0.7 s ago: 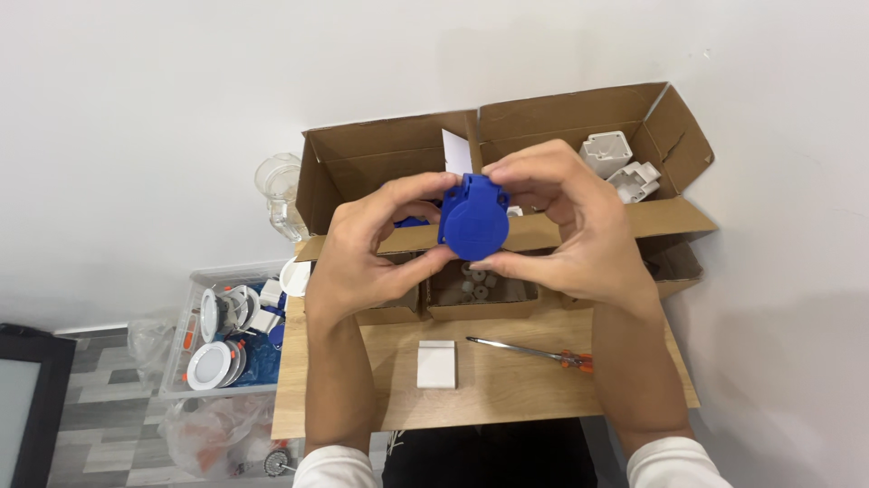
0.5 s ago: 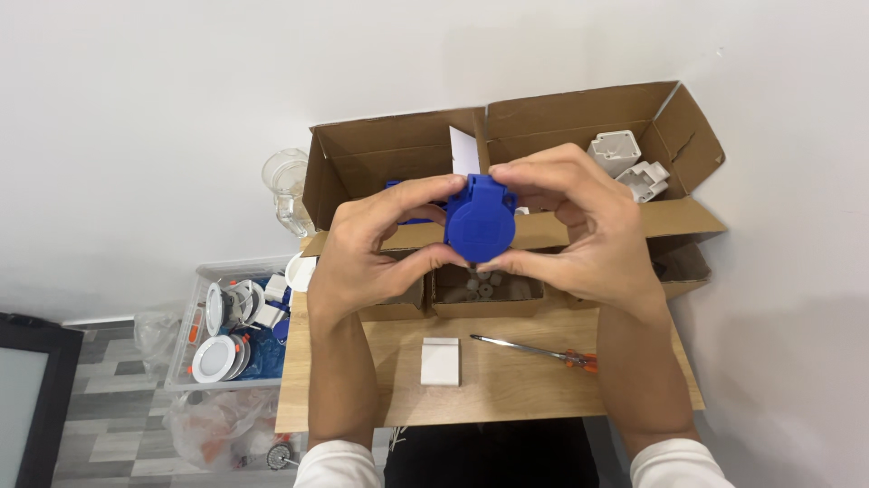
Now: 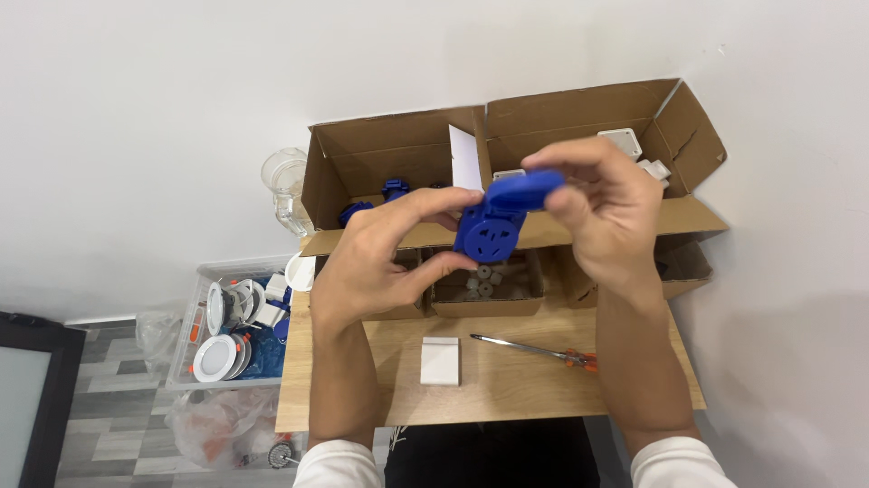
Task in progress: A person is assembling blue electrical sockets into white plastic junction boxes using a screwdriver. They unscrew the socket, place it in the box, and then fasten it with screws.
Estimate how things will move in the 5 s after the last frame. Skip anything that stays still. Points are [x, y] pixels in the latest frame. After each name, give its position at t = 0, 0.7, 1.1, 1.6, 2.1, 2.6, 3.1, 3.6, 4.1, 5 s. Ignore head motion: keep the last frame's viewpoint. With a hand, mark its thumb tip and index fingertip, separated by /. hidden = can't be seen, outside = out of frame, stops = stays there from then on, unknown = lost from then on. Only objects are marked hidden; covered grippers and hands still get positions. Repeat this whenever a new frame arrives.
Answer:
blue socket with flip lid: [490, 228] [486, 225] [486, 237] [498, 229] [453, 220] [397, 195] [392, 211] stops
white plastic junction box: [440, 361] [440, 361] [440, 361] [440, 361] [440, 361] [440, 361] [405, 360] [429, 257] [467, 259] [482, 228]
left hand: [476, 262]/[474, 200] [476, 273]/[453, 170] [472, 287]/[440, 171] [505, 289]/[482, 217] [469, 239]/[463, 192] [409, 220]/[394, 180] [412, 164]/[388, 157] [427, 300]/[420, 170] [492, 300]/[466, 224] [471, 263]/[454, 211]
right hand: [551, 196]/[535, 163] [512, 248]/[541, 152] [500, 288]/[544, 167] [507, 242]/[495, 174] [495, 243]/[500, 208] [429, 393]/[413, 347] [432, 379]/[405, 347] [470, 292]/[474, 209] [535, 336]/[508, 163] [522, 250]/[518, 147]

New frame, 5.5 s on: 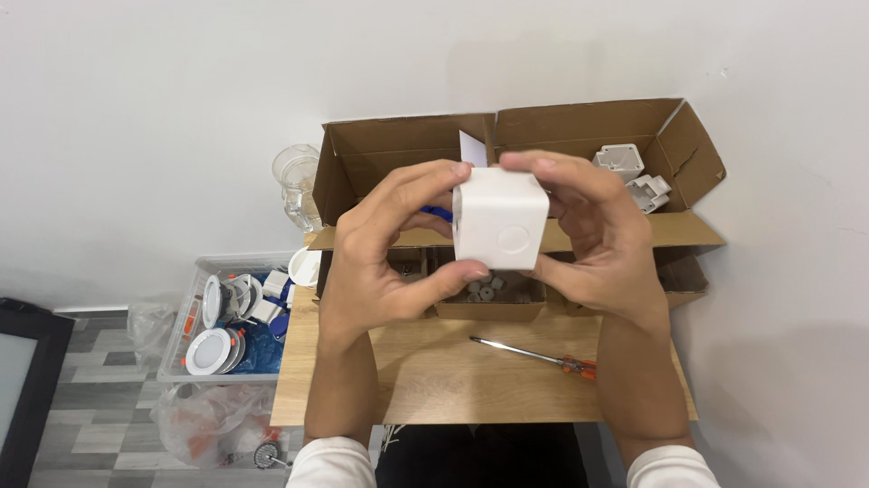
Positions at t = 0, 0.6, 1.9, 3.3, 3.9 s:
white plastic junction box: [498, 218] [496, 206] [532, 167] hidden hidden
left hand: [486, 266]/[461, 173] [484, 282]/[442, 191] [475, 200]/[452, 172] [246, 246]/[251, 256] [299, 351]/[300, 323]
right hand: [505, 262]/[540, 168] [502, 254]/[539, 159] [558, 187]/[530, 144] [431, 405]/[436, 389] [425, 399]/[431, 388]

